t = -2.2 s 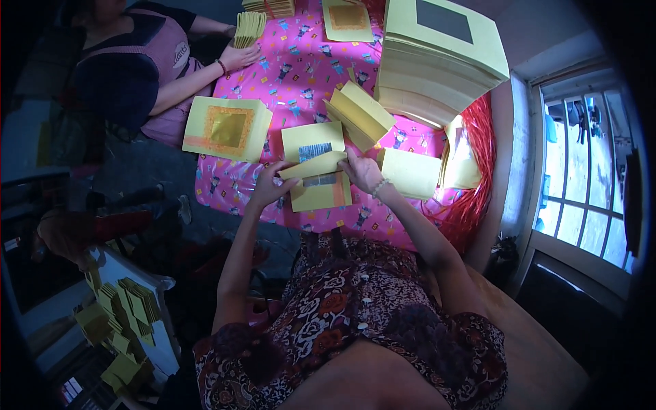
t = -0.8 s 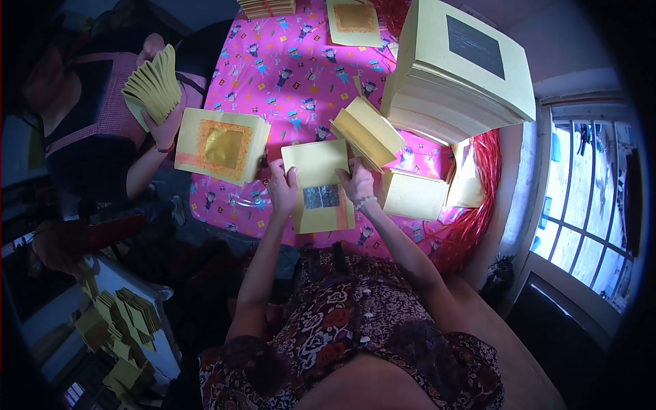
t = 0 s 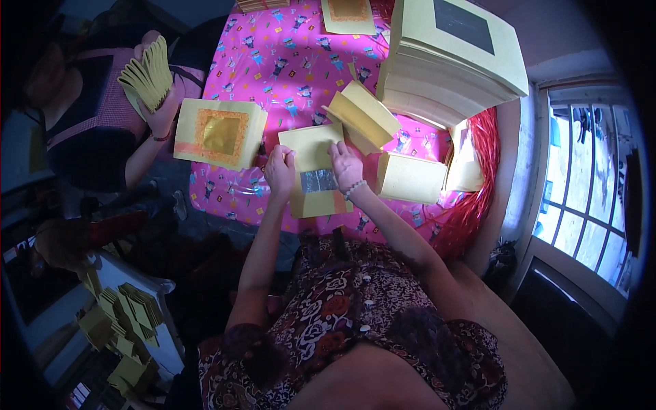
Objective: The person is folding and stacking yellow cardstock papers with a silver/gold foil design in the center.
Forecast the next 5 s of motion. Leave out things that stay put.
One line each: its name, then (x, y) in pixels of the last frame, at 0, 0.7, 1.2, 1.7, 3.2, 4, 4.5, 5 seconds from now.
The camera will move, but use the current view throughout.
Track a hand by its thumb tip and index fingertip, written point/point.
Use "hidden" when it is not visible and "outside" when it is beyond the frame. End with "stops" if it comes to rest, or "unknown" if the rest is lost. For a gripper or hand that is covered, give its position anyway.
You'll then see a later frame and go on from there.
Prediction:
yellow paper with silver foil: (311, 148) (325, 155) (317, 163) (312, 170) (420, 190) (413, 187) (406, 188) (407, 187)
left hand: (293, 151)/(285, 151) (317, 170)/(299, 156) (317, 175)/(294, 157) (314, 179)/(296, 161) (377, 181)/(375, 181) (378, 182)/(373, 179) (375, 181)/(370, 179) (370, 180)/(360, 170)
right hand: (333, 155)/(337, 149) (327, 171)/(336, 161) (332, 172)/(334, 165) (330, 181)/(330, 166) (420, 184)/(430, 172) (414, 183)/(423, 172) (409, 183)/(420, 173) (413, 179)/(425, 173)

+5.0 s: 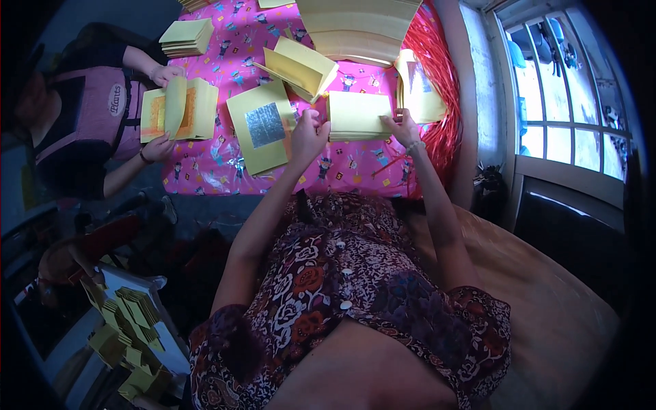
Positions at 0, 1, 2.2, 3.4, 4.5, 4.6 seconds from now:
yellow paper with silver foil: (360, 113) (381, 116) stops
yellow paper with silver foil: (263, 125) (261, 121) (259, 119) (246, 103) stops
left hand: (327, 124)/(314, 116) (285, 165)/(278, 150) (270, 165)/(266, 149) (234, 122)/(226, 127) stops
right hand: (382, 118)/(397, 111) (303, 157)/(301, 147) (298, 145)/(303, 141) (279, 108)/(295, 108) stops

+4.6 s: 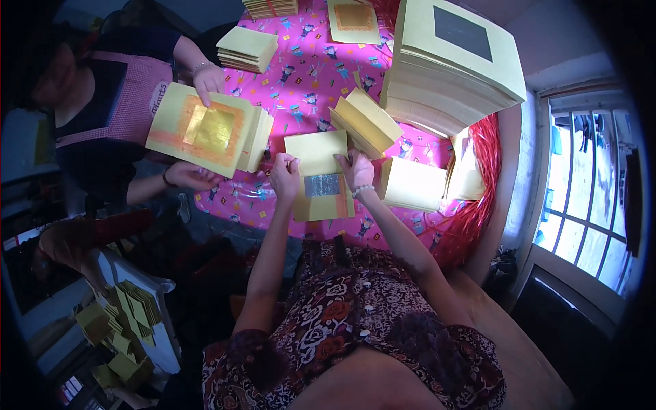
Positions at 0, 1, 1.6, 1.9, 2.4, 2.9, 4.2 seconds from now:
yellow paper with silver foil: (317, 154) (317, 148) (316, 148) (318, 148) (323, 145) (349, 175) (393, 168)
left hand: (297, 160)/(288, 159) (321, 165)/(303, 155) (319, 168)/(300, 156) (318, 165)/(300, 154) (309, 160)/(305, 164) (336, 192)/(335, 186) (388, 179)/(382, 177)
right hand: (337, 158)/(350, 159) (335, 172)/(337, 168) (331, 173)/(334, 168) (330, 174)/(333, 165) (350, 172)/(349, 166) (401, 194)/(411, 182) (424, 186)/(430, 180)

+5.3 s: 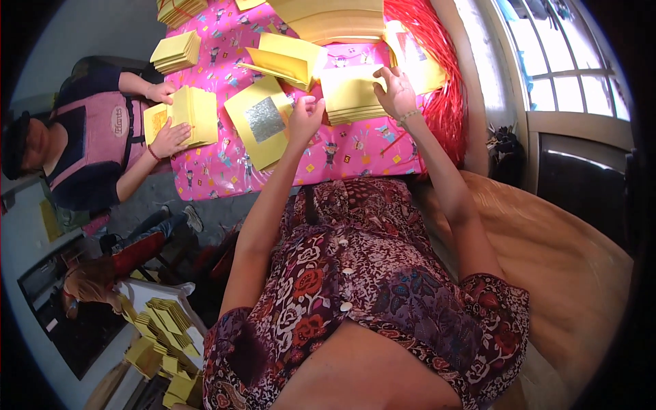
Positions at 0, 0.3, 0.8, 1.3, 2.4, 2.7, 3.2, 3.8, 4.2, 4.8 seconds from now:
yellow paper with silver foil: (352, 87) (364, 99) stops
yellow paper with silver foil: (263, 120) (263, 120) (261, 120) (259, 122) (258, 122) (254, 124) (250, 123) (247, 124) (247, 123) (250, 116)
left hand: (323, 102)/(312, 99) (279, 137)/(271, 129) (274, 161)/(266, 147) (268, 162)/(262, 153) (268, 160)/(262, 151) (242, 170)/(235, 154) (215, 147)/(213, 143) (214, 149)/(197, 144) (213, 148)/(209, 148) (237, 135)/(224, 136)
right hand: (376, 86)/(378, 76) (332, 99)/(329, 96) (294, 147)/(289, 139) (286, 146)/(291, 140) (285, 144)/(290, 139) (277, 141)/(283, 136) (256, 131)/(264, 118) (253, 121)/(269, 118) (252, 122)/(269, 118) (258, 114)/(272, 107)

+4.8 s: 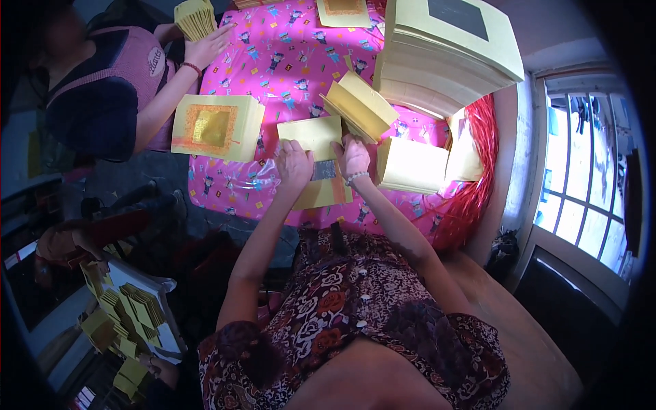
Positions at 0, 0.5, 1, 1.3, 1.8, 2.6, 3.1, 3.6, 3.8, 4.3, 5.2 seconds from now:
yellow paper with silver foil: (311, 138) (314, 136) (313, 140) (313, 141) (316, 137) (313, 136) (334, 179) (404, 159) (400, 163) (396, 163) (400, 146)
left hand: (308, 152)/(296, 148) (317, 153)/(305, 150) (321, 163)/(301, 151) (322, 163)/(300, 151) (318, 156)/(304, 144) (296, 146)/(293, 145) (320, 198)/(318, 182) (397, 170)/(394, 163) (390, 175)/(387, 170) (384, 173)/(378, 168) (372, 186)/(361, 176)
right hand: (334, 143)/(345, 142) (327, 158)/(334, 154) (330, 164)/(337, 163) (330, 163)/(336, 161) (342, 157)/(346, 151) (340, 157)/(340, 156) (381, 193)/(387, 180) (439, 179)/(442, 172) (430, 182)/(435, 176) (422, 181)/(431, 174) (392, 167)/(395, 160)

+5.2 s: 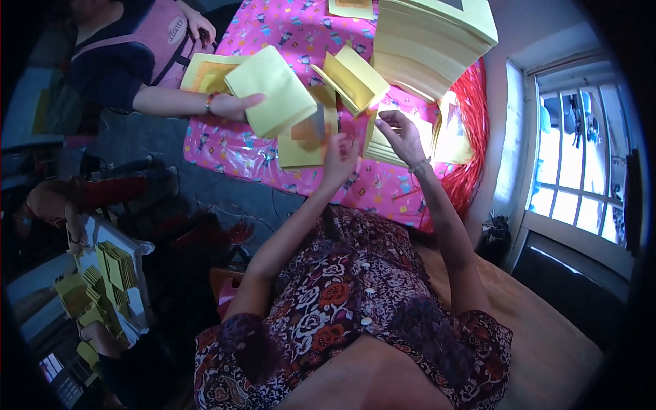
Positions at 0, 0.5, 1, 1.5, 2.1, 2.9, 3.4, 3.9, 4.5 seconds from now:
bundle of folded yellow papers: (271, 91) (280, 107) (295, 101) (416, 84) (416, 90) (418, 92) (425, 100) (404, 124) (364, 191)
left hand: (355, 147)/(344, 136) (260, 135)/(271, 130) (266, 121)/(273, 119) (330, 168)/(329, 164) (337, 154)/(326, 138) (339, 156)/(329, 135) (341, 151)/(337, 133) (330, 162)/(328, 152) (297, 168)/(299, 162)
right hand: (377, 121)/(381, 116) (292, 112)/(300, 111) (299, 91)/(295, 94) (412, 95)/(398, 95) (401, 102)/(394, 100) (411, 118)/(408, 116) (411, 89)/(396, 90) (425, 112)/(404, 107) (373, 187)/(366, 175)

